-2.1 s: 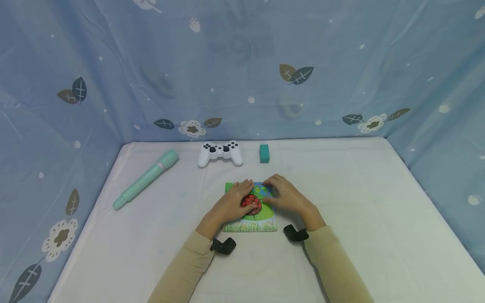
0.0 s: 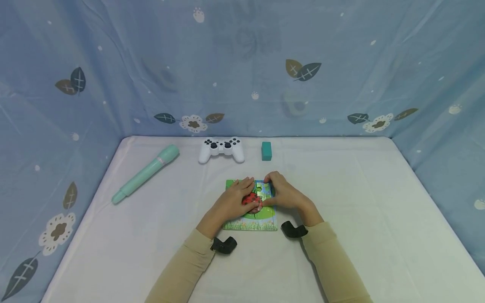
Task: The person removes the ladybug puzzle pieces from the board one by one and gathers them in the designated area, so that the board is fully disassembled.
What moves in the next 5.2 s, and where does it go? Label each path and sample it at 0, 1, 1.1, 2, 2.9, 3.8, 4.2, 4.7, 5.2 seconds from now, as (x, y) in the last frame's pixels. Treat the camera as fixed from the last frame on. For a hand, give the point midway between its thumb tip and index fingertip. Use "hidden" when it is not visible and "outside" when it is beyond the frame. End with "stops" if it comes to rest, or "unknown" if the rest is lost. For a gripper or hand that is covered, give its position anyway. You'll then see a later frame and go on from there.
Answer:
blue and green corner puzzle piece: (264, 188) (266, 185) (270, 182) (353, 180) (357, 179) stops
left hand: (258, 194) (258, 194) (258, 194) (258, 195) (258, 195) (245, 192) (243, 193) unknown
right hand: (264, 195) (270, 185) (274, 183) (356, 179) (363, 177) (312, 184) (262, 190) (254, 193) (254, 191)

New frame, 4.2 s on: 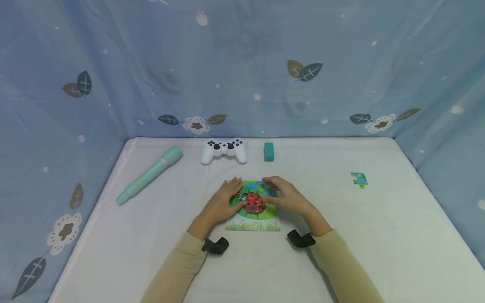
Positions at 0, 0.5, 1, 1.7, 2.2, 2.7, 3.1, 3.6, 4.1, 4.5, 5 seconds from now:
blue, green and red edge puzzle piece: (254, 188) (254, 188) (253, 188) (254, 187) (283, 176) (326, 175) (335, 175) stops
right hand: (265, 190) (257, 193) (257, 191) (258, 190) (288, 178) (332, 175) (342, 175) (342, 177) (334, 176) (297, 183) (252, 191)

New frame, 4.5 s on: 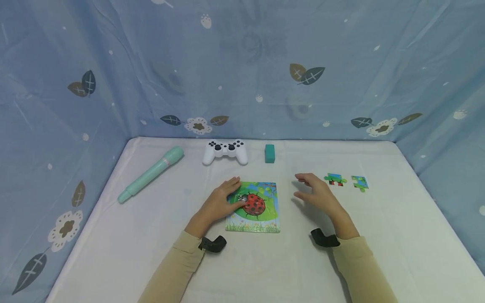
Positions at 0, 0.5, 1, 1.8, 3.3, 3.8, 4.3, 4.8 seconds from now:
green corner puzzle piece with ladybug antenna: hidden (238, 189) (238, 189) (238, 188) (245, 183) (281, 173) (309, 175) (311, 176)
left hand: (244, 193) (235, 196) stops
right hand: (298, 185) (253, 192) (244, 199) (244, 200) (250, 184) (288, 173) (317, 176) (319, 176)

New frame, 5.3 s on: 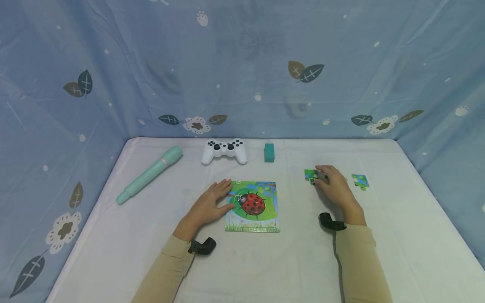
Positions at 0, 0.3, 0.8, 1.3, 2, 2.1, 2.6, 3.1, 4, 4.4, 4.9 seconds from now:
red and light green edge puzzle piece: (268, 204) (268, 204) (268, 204) (268, 204) (268, 203) (268, 203) (268, 203) (268, 202) (344, 189) (363, 195) (365, 198)
left hand: (234, 196) (234, 197) (244, 206) (255, 214) stops
right hand: (318, 173) (300, 180) (273, 206) (273, 208) (273, 206) (272, 206) (272, 206) (274, 203) (353, 190) (372, 197) (373, 199)

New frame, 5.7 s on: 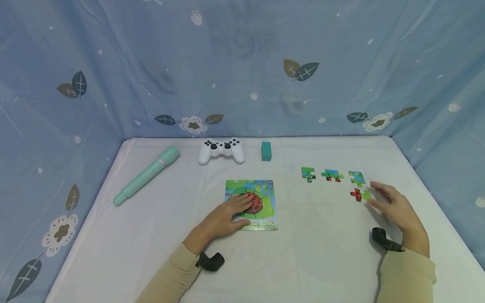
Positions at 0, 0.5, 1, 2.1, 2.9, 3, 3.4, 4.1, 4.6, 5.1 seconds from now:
red black-spotted center puzzle piece: (253, 204) (253, 204) (253, 204) (251, 201) (264, 191) (271, 191) (304, 187) (338, 189) stops
left hand: (252, 213) (251, 214) (242, 209) (243, 208) unknown
right hand: (372, 191) (341, 184) (280, 197) (253, 204) (269, 195) (276, 193) (309, 187) (344, 190) stops

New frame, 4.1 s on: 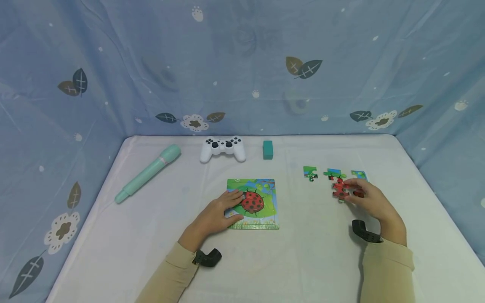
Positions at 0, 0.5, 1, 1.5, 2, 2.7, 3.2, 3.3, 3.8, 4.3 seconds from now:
right hand: (347, 190) (345, 191) (345, 191) (340, 183) (302, 184) (244, 202) (242, 206) (242, 206) (242, 204) (244, 201)

